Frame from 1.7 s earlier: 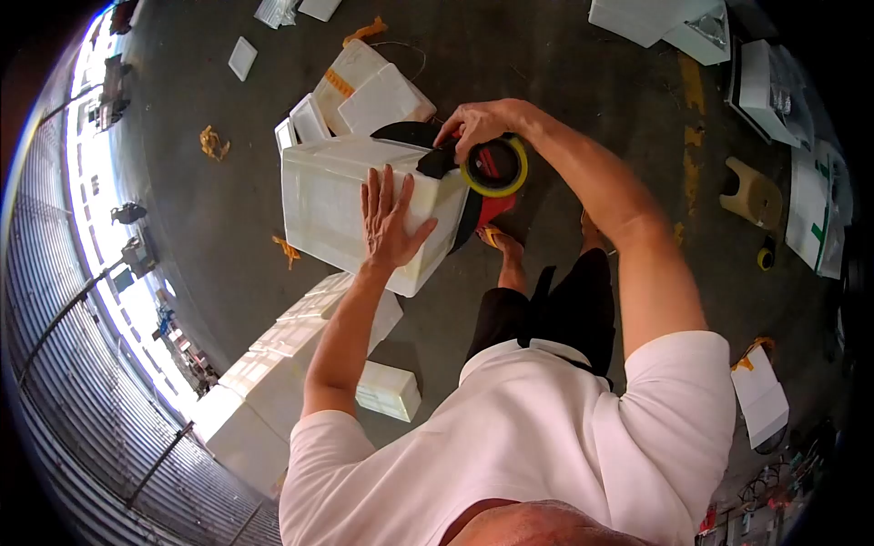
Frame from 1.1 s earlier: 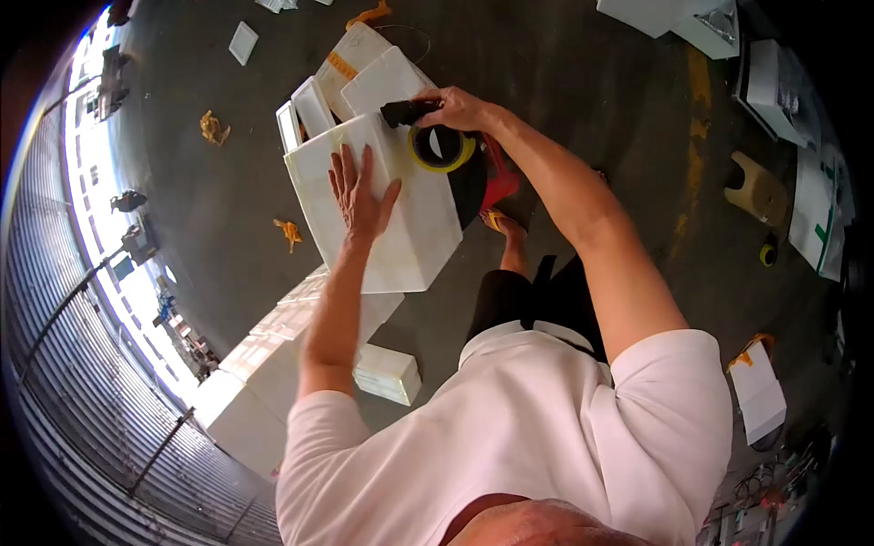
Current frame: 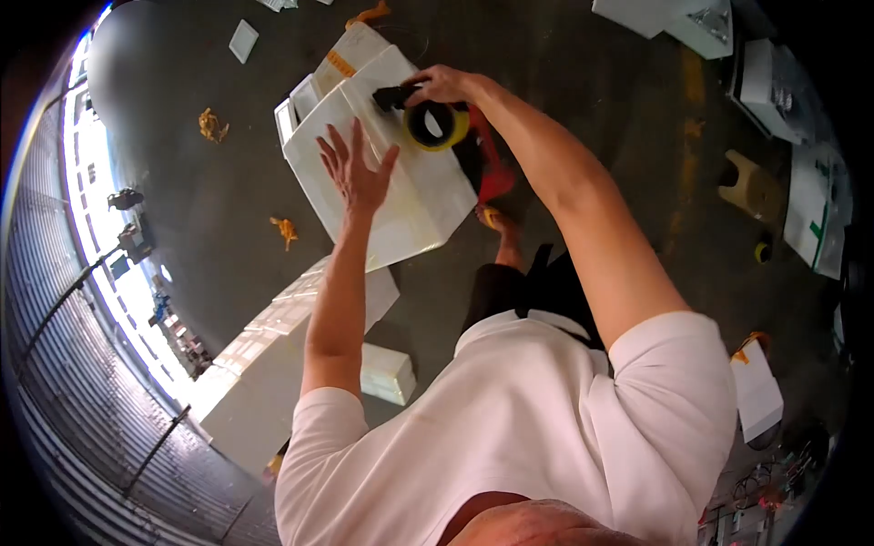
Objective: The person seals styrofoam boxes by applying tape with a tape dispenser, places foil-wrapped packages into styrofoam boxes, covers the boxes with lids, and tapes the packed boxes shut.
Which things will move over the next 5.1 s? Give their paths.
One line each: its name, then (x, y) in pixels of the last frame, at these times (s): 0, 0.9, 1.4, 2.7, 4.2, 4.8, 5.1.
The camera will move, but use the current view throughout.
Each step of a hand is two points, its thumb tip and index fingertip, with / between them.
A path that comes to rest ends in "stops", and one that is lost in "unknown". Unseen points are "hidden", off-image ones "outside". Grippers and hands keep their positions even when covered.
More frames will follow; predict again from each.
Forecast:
tape dispenser with yellowish tape roll: (427, 119) (484, 115) (454, 110) (368, 180) (285, 226) (297, 232) (376, 269)
white styrofoam box with lid: (382, 171) (375, 185) (373, 180) (358, 177) (302, 240) stops
round black turntable: (457, 161) (420, 134) (403, 116) (410, 171) stops
left hand: (398, 149)/(355, 120) (331, 127)/(303, 153) (325, 130)/(302, 157) (300, 237)/(321, 225) (297, 255)/(294, 266) (300, 227)/(304, 229) (333, 229)/(340, 223)
right hand: (407, 106)/(401, 87) (498, 99)/(513, 87) (472, 107)/(506, 88) (352, 164)/(358, 162) (279, 226)/(285, 220) (288, 225)/(302, 211) (370, 263)/(393, 257)

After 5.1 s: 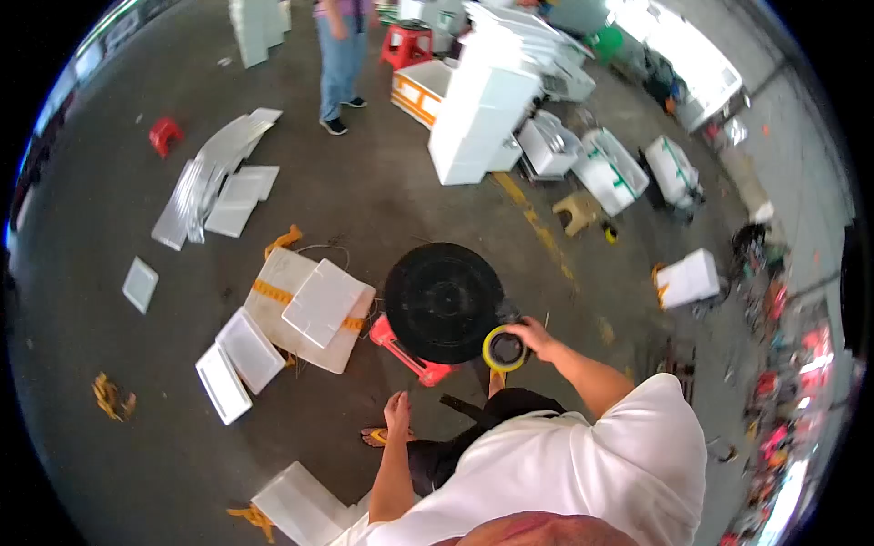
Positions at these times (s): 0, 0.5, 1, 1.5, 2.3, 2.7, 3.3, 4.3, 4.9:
tape dispenser with yellowish tape roll: (505, 344) (635, 390) (637, 294) (634, 240) (632, 163) (622, 160) (608, 136) (604, 136) (615, 141)
stack of white styrofoam lids: (526, 38) (526, 38) (526, 38) (526, 38) (518, 31) (514, 30) (515, 29) (506, 18) (515, 35)
left hand: (400, 394)/(398, 391) (491, 338)/(488, 345) (532, 188)/(529, 191) (514, 60)/(501, 69) (516, 66)/(509, 70) (520, 67)/(515, 73) (529, 65)/(522, 70) (527, 41)/(519, 42) (549, 89)/(548, 93)
right hand: (507, 327)/(510, 325) (646, 379)/(640, 388) (648, 284)/(644, 296) (643, 231)/(641, 245) (635, 155)/(638, 168) (624, 151)/(629, 162) (608, 126)/(612, 134) (605, 126)/(609, 135) (614, 132)/(618, 139)

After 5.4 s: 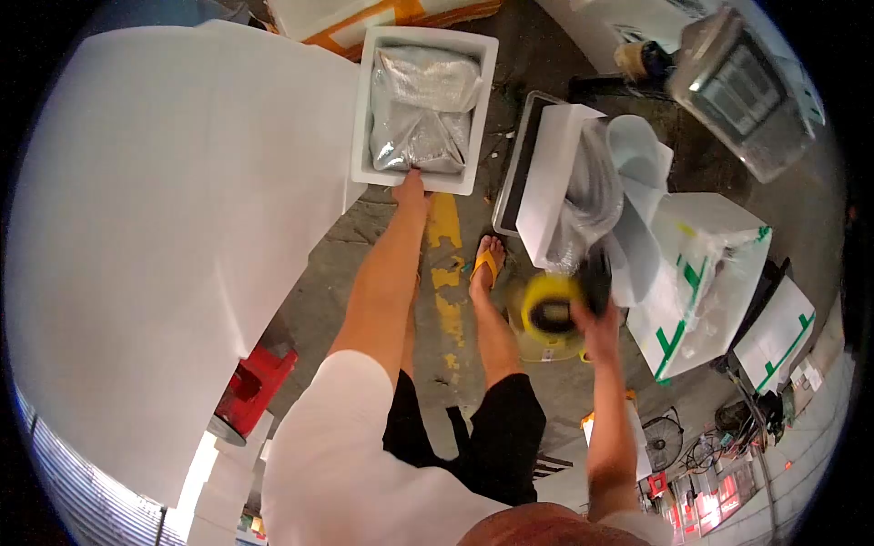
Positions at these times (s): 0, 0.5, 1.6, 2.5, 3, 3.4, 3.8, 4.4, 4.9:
tape dispenser with yellowish tape roll: (561, 300) (419, 199) (207, 496) (190, 357) (180, 372) (172, 385) (164, 398) (294, 478) (246, 528)
white styrofoam box with foil packages: (423, 111) (366, 230) (202, 493) (189, 430) stops
white styrofoam lid: hidden hidden hidden hidden (68, 402) (68, 402) (68, 402) (62, 389) (98, 457)
round black turntable: (194, 437) (194, 437) (194, 437) (197, 391) (182, 369) (187, 361) (196, 369) hidden hidden
red plastic stool: (255, 386) hidden hidden (228, 402) (200, 387) (212, 390) (220, 389) (235, 385) (235, 385)
left hand: (418, 165)/(411, 176) (364, 282)/(364, 286) (228, 496)/(228, 490) (211, 431)/(212, 422) (193, 409)/(195, 400) (213, 413)/(214, 404) (220, 406)/(222, 396) (105, 445)/(89, 451) (132, 507)/(128, 496)
right hand: (572, 305)/(584, 281) (410, 171)/(412, 163) (190, 496)/(187, 482) (197, 365)/(198, 358) (187, 375)/(190, 370) (180, 367)/(183, 362) (157, 400)/(156, 391) (301, 494)/(301, 471) outside/(242, 534)

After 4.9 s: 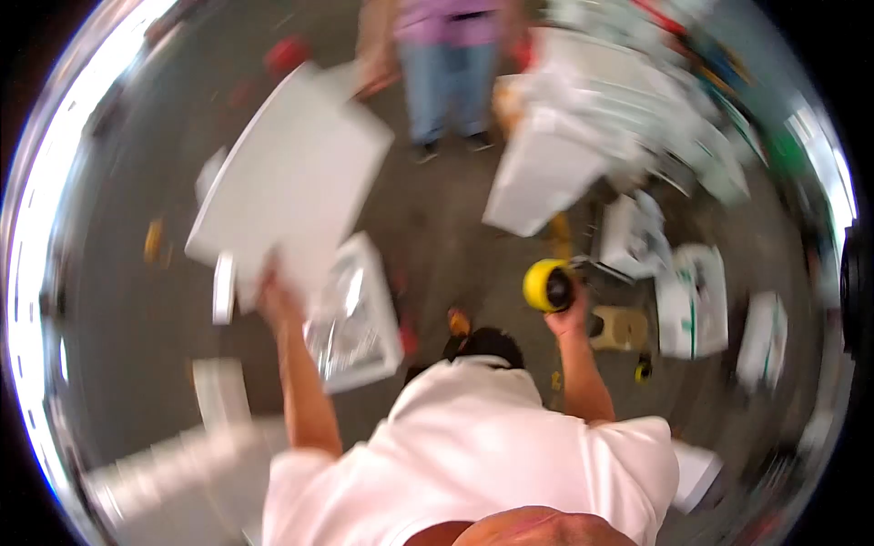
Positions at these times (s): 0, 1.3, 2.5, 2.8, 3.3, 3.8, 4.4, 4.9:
tape dispenser with yellowish tape roll: (552, 284) (336, 260) (355, 304) (400, 275) (438, 283) (413, 277) (415, 286) (383, 261)
white styrofoam box with foil packages: (350, 317) (333, 323) (319, 332) (325, 329) (330, 323) (327, 321) (328, 322) (340, 317)
white styrofoam lid: (289, 184) (324, 322) (311, 332) (317, 328) (323, 321) (324, 315) (324, 316) (333, 307)
round black turntable: hidden hidden (379, 337) (369, 311) (367, 303) (364, 299) (360, 298) hidden
left hand: (281, 249)/(280, 244) (304, 374)/(296, 378) (292, 354)/(256, 361) (367, 343)/(340, 311) (371, 328)/(358, 296) (375, 318)/(375, 290) (377, 301)/(371, 272) (364, 278)/(346, 261)
right hand: (578, 276)/(564, 267) (324, 234)/(329, 226) (348, 287)/(351, 292) (411, 258)/(399, 264) (448, 264)/(439, 266) (417, 259)/(411, 249) (406, 278)/(393, 271) (370, 252)/(360, 245)

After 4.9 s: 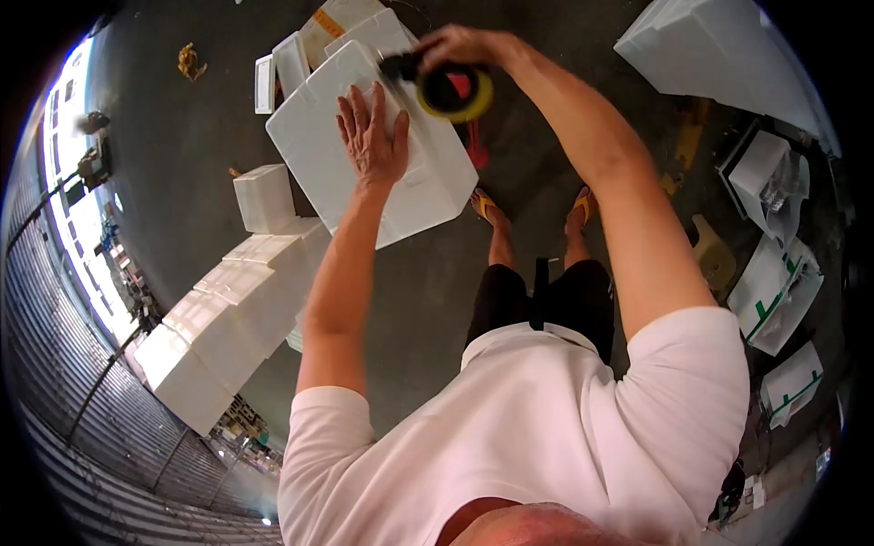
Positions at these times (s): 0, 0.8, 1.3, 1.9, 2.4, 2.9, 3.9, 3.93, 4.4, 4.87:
tape dispenser with yellowish tape roll: (447, 86) (528, 143) (445, 74) (448, 151) (498, 222) (453, 121) (525, 196) (526, 191) (519, 139) (428, 81)
white styrofoam box with foil packages: (376, 150) (375, 111) (347, 122) (340, 156) (359, 151) (360, 162) (397, 137) (398, 137) (406, 111) (354, 112)
white styrofoam lid: (359, 147) (362, 111) (328, 123) (322, 158) (338, 155) (343, 161) (374, 148) (375, 148) (378, 106) (326, 112)
round black turntable: hidden hidden (430, 143) (387, 94) (419, 118) (410, 86) (454, 79) (452, 76) (447, 103) (442, 131)
left hand: (406, 116)/(378, 86) (442, 108)/(419, 75) (369, 73)/(334, 58) (324, 91)/(297, 96) (366, 96)/(332, 86) (340, 80)/(311, 84) (386, 64)/(332, 61) (378, 61)/(326, 64) (438, 121)/(411, 66) (383, 110)/(348, 72)
right hand: (422, 72)/(411, 55) (516, 123)/(493, 93) (436, 45)/(432, 27) (439, 131)/(430, 103) (484, 205)/(466, 178) (470, 104)/(500, 87) (512, 184)/(498, 157) (514, 177)/(501, 149) (511, 122)/(502, 97) (421, 72)/(416, 54)

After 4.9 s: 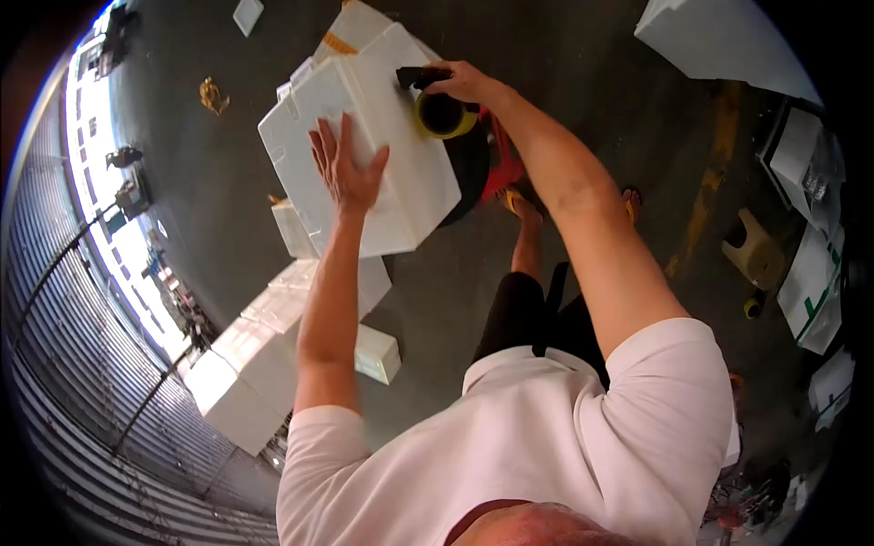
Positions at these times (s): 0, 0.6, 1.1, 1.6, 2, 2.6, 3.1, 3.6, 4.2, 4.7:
tape dispenser with yellowish tape roll: (440, 106) (510, 183) (520, 244) (493, 194) (379, 148) (415, 311) (571, 210) (481, 177) (499, 182) (517, 168)
white styrofoam box with foil packages: (362, 157) (379, 185) (392, 199) (383, 207) (353, 229) (320, 211) (331, 219) (349, 216) (371, 229) (389, 220)
white styrofoam lid: (332, 161) (355, 190) (370, 206) (366, 211) (353, 229) (339, 269) (322, 265) (296, 258) (394, 149) (404, 145)
round black turntable: (457, 167) (441, 130) (443, 129) (398, 106) (376, 177) (353, 277) (416, 226) (436, 196) (444, 179) (477, 172)
left hand: (392, 150)/(347, 115) (402, 139)/(344, 116) (347, 107)/(299, 133) (316, 116)/(292, 148) (279, 156)/(294, 156) (265, 252)/(284, 232) (327, 137)/(293, 135) (375, 233)/(380, 212) (382, 223)/(380, 189) (392, 184)/(396, 145)
right hand: (430, 98)/(422, 78) (495, 170)/(481, 146) (504, 227)/(492, 193) (508, 172)/(525, 157) (406, 127)/(377, 121) (432, 303)/(412, 287) (589, 193)/(596, 150) (463, 166)/(446, 141) (483, 172)/(468, 146) (505, 152)/(490, 125)

